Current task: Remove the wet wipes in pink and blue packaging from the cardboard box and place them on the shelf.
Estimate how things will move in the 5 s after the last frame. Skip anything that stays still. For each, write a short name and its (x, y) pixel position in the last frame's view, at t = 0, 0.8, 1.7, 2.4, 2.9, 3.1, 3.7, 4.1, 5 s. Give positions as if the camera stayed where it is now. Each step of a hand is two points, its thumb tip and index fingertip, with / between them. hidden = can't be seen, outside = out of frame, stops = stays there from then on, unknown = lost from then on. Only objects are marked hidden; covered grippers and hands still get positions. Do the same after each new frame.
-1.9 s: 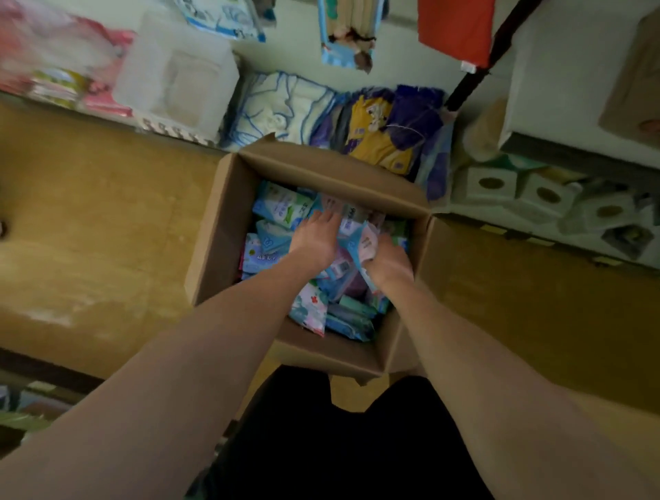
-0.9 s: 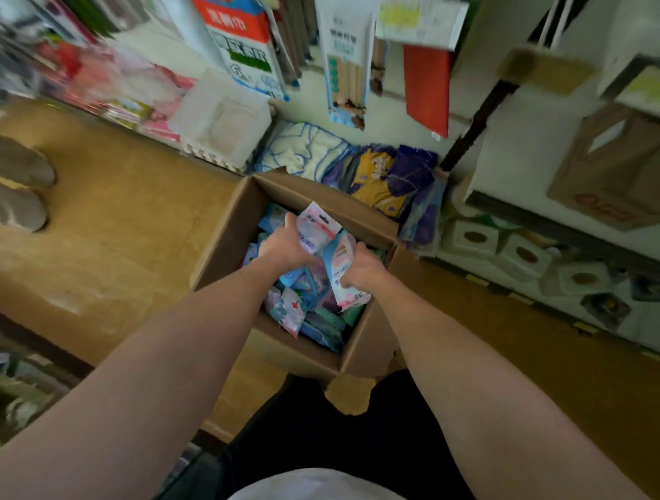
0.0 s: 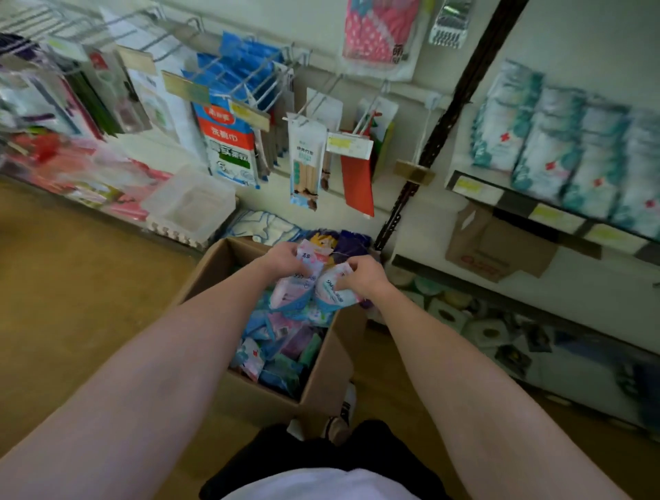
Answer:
pink and blue wet wipes pack: (334, 289) (602, 326) outside outside outside outside hidden hidden hidden
pink and blue wet wipes pack: (296, 283) (528, 277) outside outside outside outside outside stops
left hand: (309, 274)/(303, 267) (556, 277)/(559, 252) outside outside outside outside outside outside (532, 290)/(527, 275)
right hand: (335, 287)/(345, 281) (603, 307)/(601, 292) outside outside outside outside outside outside (571, 291)/(565, 277)

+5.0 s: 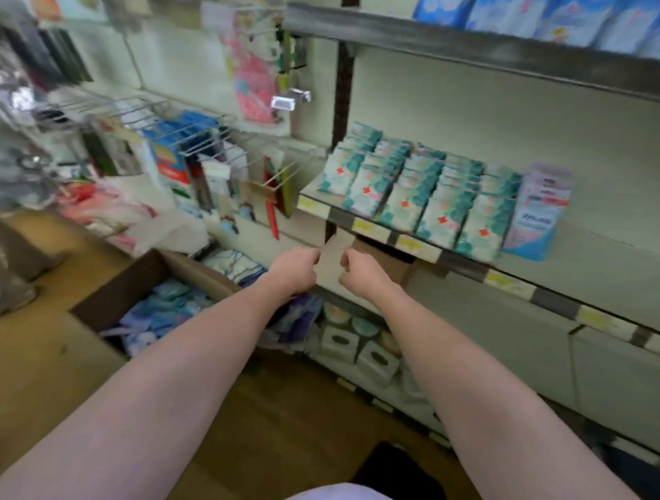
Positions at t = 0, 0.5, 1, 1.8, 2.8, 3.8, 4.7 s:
pink and blue wet wipes pack: hidden hidden hidden hidden hidden (168, 311) (229, 274)
pink and blue wet wipes pack: hidden hidden hidden hidden hidden (136, 324) (190, 273)
left hand: (310, 272)/(314, 263) (216, 299)/(221, 293) (181, 307)/(178, 304) (153, 318)/(160, 312) (177, 332)/(189, 316) (135, 306)/(142, 307) (193, 250)/(205, 253)
right hand: (345, 277)/(343, 266) (244, 301)/(243, 292) (209, 304)/(208, 298) (174, 322)/(177, 313) (181, 340)/(189, 331) (177, 309)/(180, 305) (233, 259)/(246, 244)

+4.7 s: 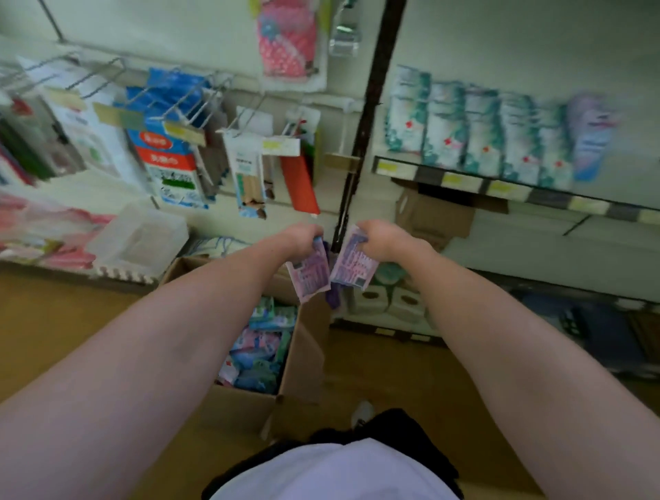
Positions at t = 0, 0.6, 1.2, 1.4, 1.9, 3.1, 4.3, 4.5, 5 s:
pink and blue wet wipes pack: (355, 262) (579, 235) outside outside outside outside outside outside outside
pink and blue wet wipes pack: (309, 272) (498, 227) (577, 183) (601, 167) (616, 165) (613, 168) (626, 170) (627, 170) (619, 156)
left hand: (306, 245)/(316, 246) (513, 199)/(524, 205) (601, 149)/(604, 146) (622, 129)/(624, 132) (634, 129)/(646, 144) (631, 152)/(619, 136) (639, 162)/(637, 150) (642, 164)/(638, 150) (644, 142)/(631, 128)
right hand: (361, 244)/(358, 225) (571, 223)/(557, 208) (646, 159)/(654, 163) outside outside (656, 154)/outside outside outside (636, 154)/(617, 137)

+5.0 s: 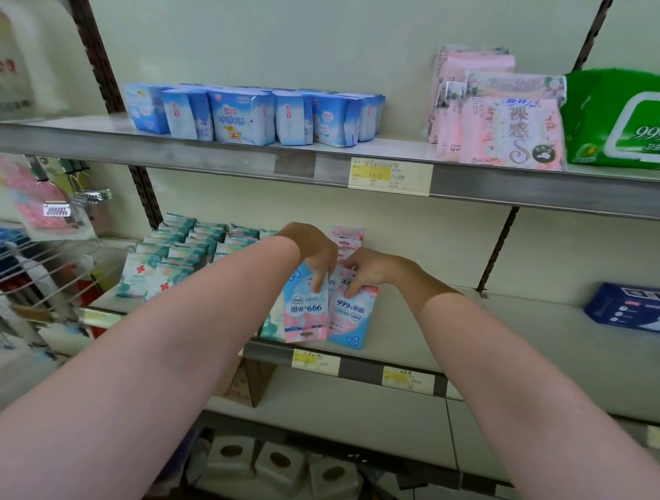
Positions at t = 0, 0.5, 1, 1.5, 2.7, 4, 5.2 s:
pink and blue wet wipes pack: (352, 311) (335, 301) (348, 288) (335, 301) stops
pink and blue wet wipes pack: (306, 304) (289, 304) (324, 308) (387, 300) (403, 295) (380, 259) (361, 269)
left hand: (317, 289)/(330, 270) (298, 296)/(305, 278) (328, 295)/(331, 282) (388, 290)/(393, 282) (368, 264)/(369, 264) (352, 241)/(351, 242) (246, 300)/(246, 299)
right hand: (345, 297)/(343, 276) (329, 281)/(333, 264) (350, 259)/(356, 256) (425, 305)/(409, 296) (407, 301)/(411, 285) (387, 257)/(394, 251) (280, 297)/(277, 290)

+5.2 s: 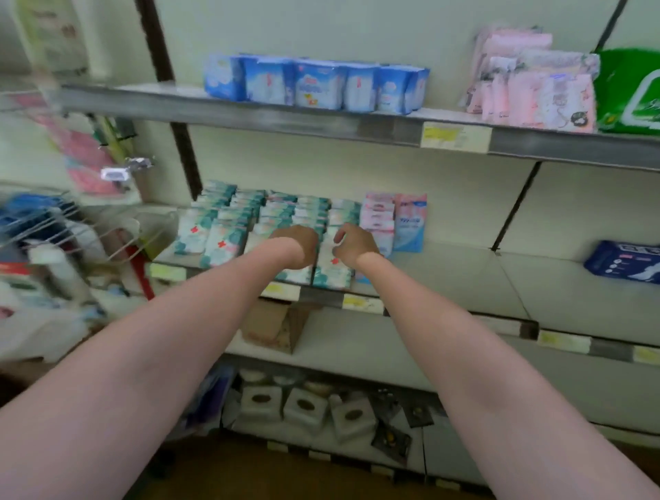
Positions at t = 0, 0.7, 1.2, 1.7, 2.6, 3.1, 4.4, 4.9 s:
green and blue wet wipes pack: hidden hidden hidden hidden hidden hidden (21, 420) (16, 397)
left hand: (309, 250)/(308, 250) (71, 430)/(74, 423) outside outside outside outside outside/(11, 393) outside
right hand: (338, 248)/(335, 242) (107, 413)/(106, 405) (6, 445)/(17, 439) outside (7, 493)/(28, 476) (18, 455)/(37, 447) (23, 413)/(38, 409) (12, 390)/(34, 372)

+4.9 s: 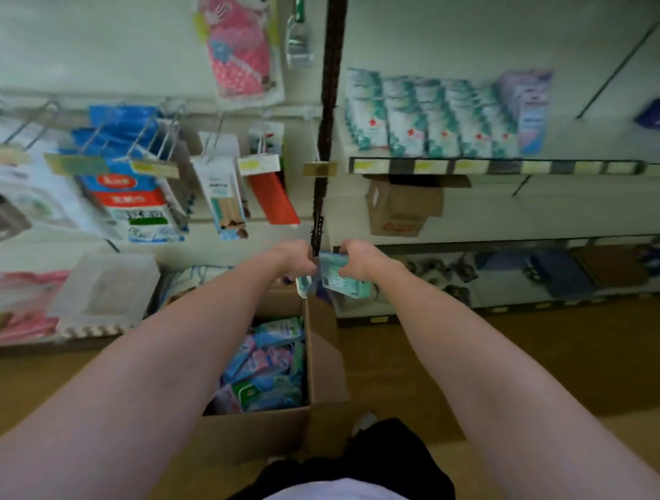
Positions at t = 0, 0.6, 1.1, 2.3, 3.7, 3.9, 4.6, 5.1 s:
white and teal wipes pack with red cross: (304, 283) (409, 215) (429, 163) (380, 131) (414, 124) hidden hidden hidden
green and blue wet wipes pack: (345, 277) (446, 225) (455, 167) (420, 124) (606, 115) (599, 117) (581, 108) (566, 113)
left hand: (313, 271)/(307, 270) (407, 203)/(405, 192) (417, 151)/(412, 143) (377, 118)/(379, 112) (578, 98)/(578, 93) (576, 97)/(578, 94) (555, 97)/(549, 101) (553, 95)/(552, 99)
right hand: (343, 272)/(342, 258) (445, 221)/(441, 205) (451, 164)/(446, 141) (420, 106)/(428, 94) (622, 93)/(629, 88) (616, 97)/(621, 93) (593, 87)/(583, 98) (573, 117)/(569, 102)

